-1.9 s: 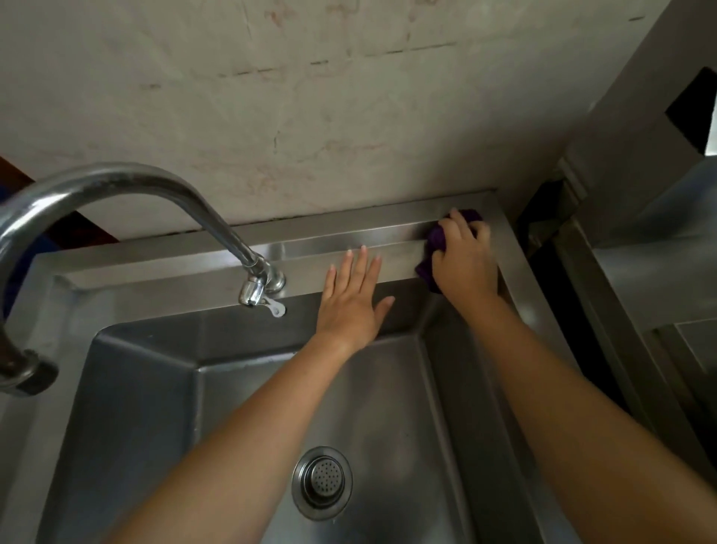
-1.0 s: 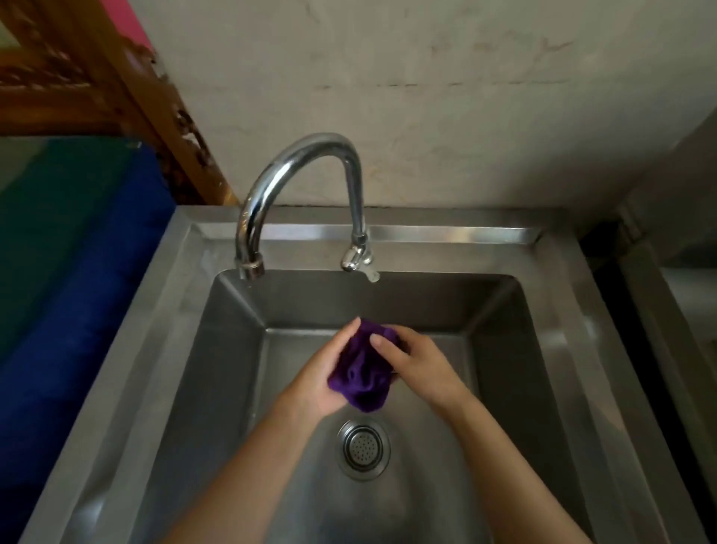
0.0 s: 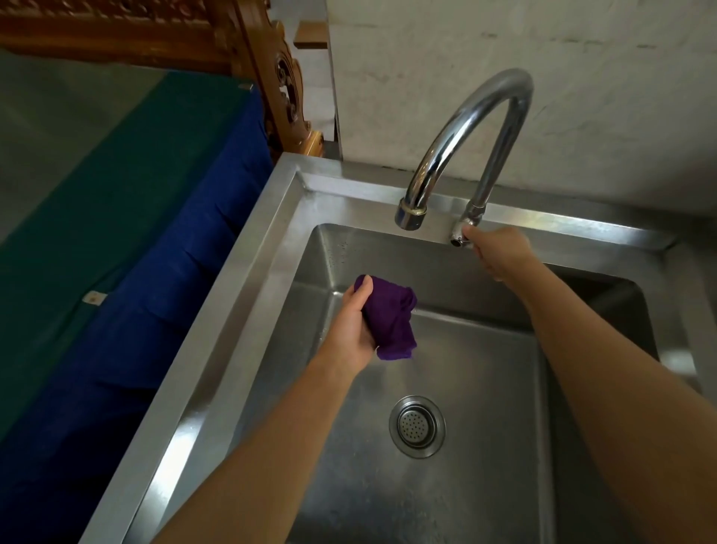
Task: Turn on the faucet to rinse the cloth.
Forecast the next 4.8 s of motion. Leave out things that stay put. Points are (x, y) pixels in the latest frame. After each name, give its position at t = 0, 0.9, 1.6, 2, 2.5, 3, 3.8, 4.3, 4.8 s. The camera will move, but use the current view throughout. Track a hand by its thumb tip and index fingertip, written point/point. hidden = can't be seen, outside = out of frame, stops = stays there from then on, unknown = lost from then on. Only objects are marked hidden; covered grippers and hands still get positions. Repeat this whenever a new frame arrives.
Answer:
purple cloth: (389, 316) (412, 313) (394, 323) (402, 310) (394, 307) (396, 323) (390, 331) (406, 343) (395, 341)
left hand: (377, 276)/(379, 282) (395, 278)/(400, 283) (390, 269)/(389, 271) (387, 277)/(394, 290) (378, 288)/(375, 287) (390, 285)/(405, 303) (386, 298)/(398, 313) (383, 325)/(388, 326) (393, 325)/(402, 334)
right hand: (462, 225)/(474, 252) (508, 243)/(484, 282) (403, 272)/(409, 281) (405, 263)/(404, 292) (425, 283)/(417, 285) (392, 271)/(403, 284) (389, 283)/(395, 295) (424, 317)/(421, 336) (392, 322)/(392, 308)

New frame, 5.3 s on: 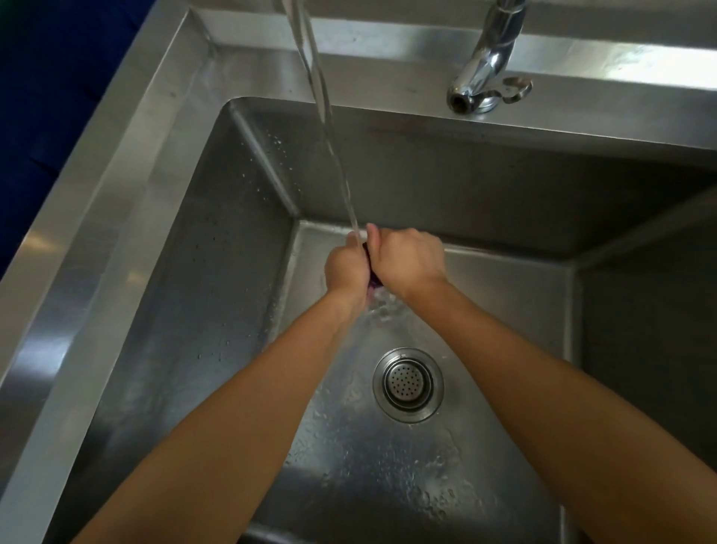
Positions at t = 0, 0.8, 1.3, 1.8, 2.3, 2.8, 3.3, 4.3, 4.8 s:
purple cloth: (372, 271) (379, 270) (381, 281) (371, 287) (370, 301) (365, 263) (364, 261) (348, 264) (377, 269)
left hand: (351, 231)/(373, 261) (362, 241)/(372, 247) (374, 245)/(389, 270) (364, 257)/(375, 279) (365, 278)/(377, 294) (345, 243)/(370, 265) (358, 226)/(362, 213) (323, 244)/(367, 247) unknown
right hand: (368, 219)/(379, 242) (395, 257)/(386, 243) (392, 223)/(396, 243) (386, 206)/(382, 233) (373, 226)/(368, 243) (351, 256)/(347, 240) (368, 245)/(366, 259) (331, 249)/(350, 239) (387, 197)/(392, 224)

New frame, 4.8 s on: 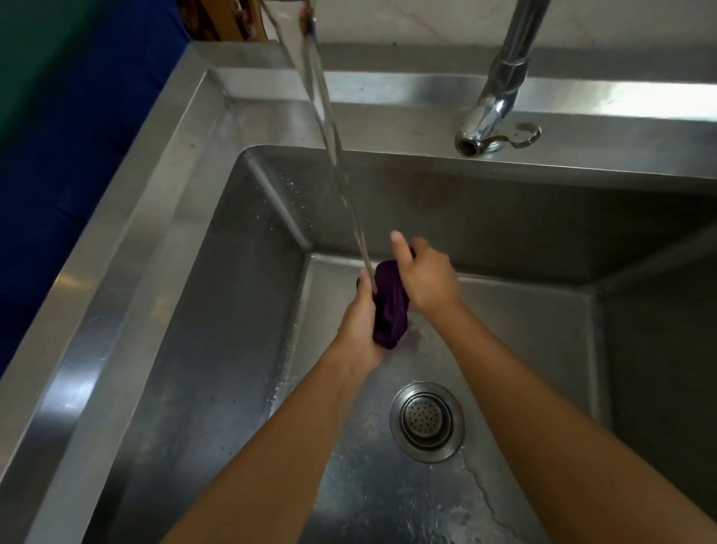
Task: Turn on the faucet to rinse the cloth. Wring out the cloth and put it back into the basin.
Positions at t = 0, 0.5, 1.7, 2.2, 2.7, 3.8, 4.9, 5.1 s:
purple cloth: (390, 303) (387, 308) (403, 296) (404, 317) (399, 309) (405, 323) (420, 325) (424, 322)
right hand: (397, 233)/(403, 257) (434, 223)/(419, 244) (493, 197)/(449, 200) (418, 272)/(419, 295) (381, 308)/(385, 269) (417, 274)/(419, 274) (427, 268)/(426, 317) (428, 271)/(427, 316)

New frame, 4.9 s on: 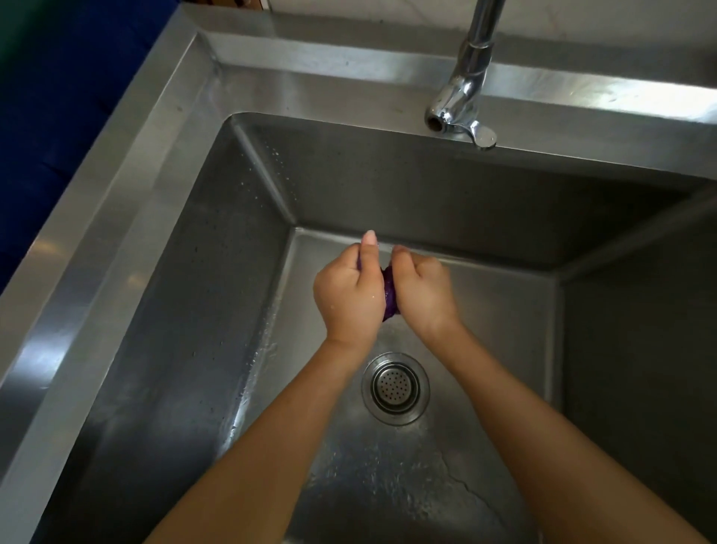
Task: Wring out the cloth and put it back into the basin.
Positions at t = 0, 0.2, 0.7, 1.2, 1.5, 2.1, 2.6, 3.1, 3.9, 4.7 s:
purple cloth: (389, 292) (393, 289) (375, 270) (373, 273) (378, 288) (393, 299) (417, 258) (474, 260) outside hidden
left hand: (368, 233)/(371, 285) (376, 227)/(376, 279) (344, 258)/(353, 264) (361, 244)/(378, 265) (345, 242)/(365, 277) (376, 249)/(377, 291) (406, 197)/(386, 230) (458, 194)/(442, 254) outside unknown
right hand: (400, 241)/(395, 285) (401, 244)/(396, 284) (394, 230)/(388, 229) (360, 232)/(370, 245) (386, 239)/(380, 268) (403, 255)/(396, 291) (438, 210)/(404, 237) (521, 197)/(508, 261) outside unknown

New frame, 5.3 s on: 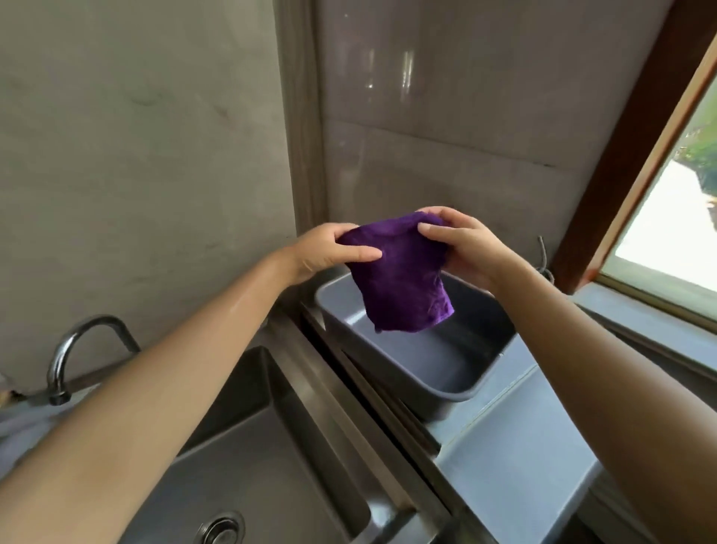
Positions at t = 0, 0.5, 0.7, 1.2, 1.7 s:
purple cloth: (400, 271) (417, 265) (418, 265) (397, 329) (391, 331)
left hand: (383, 259)/(385, 243) (412, 236)/(417, 225) (406, 239)/(413, 228) (380, 312)/(380, 315) (377, 335)/(384, 324)
right hand: (417, 230)/(412, 219) (434, 248)/(405, 274) (425, 255)/(410, 265) (411, 316)/(422, 315) (398, 347)/(398, 327)

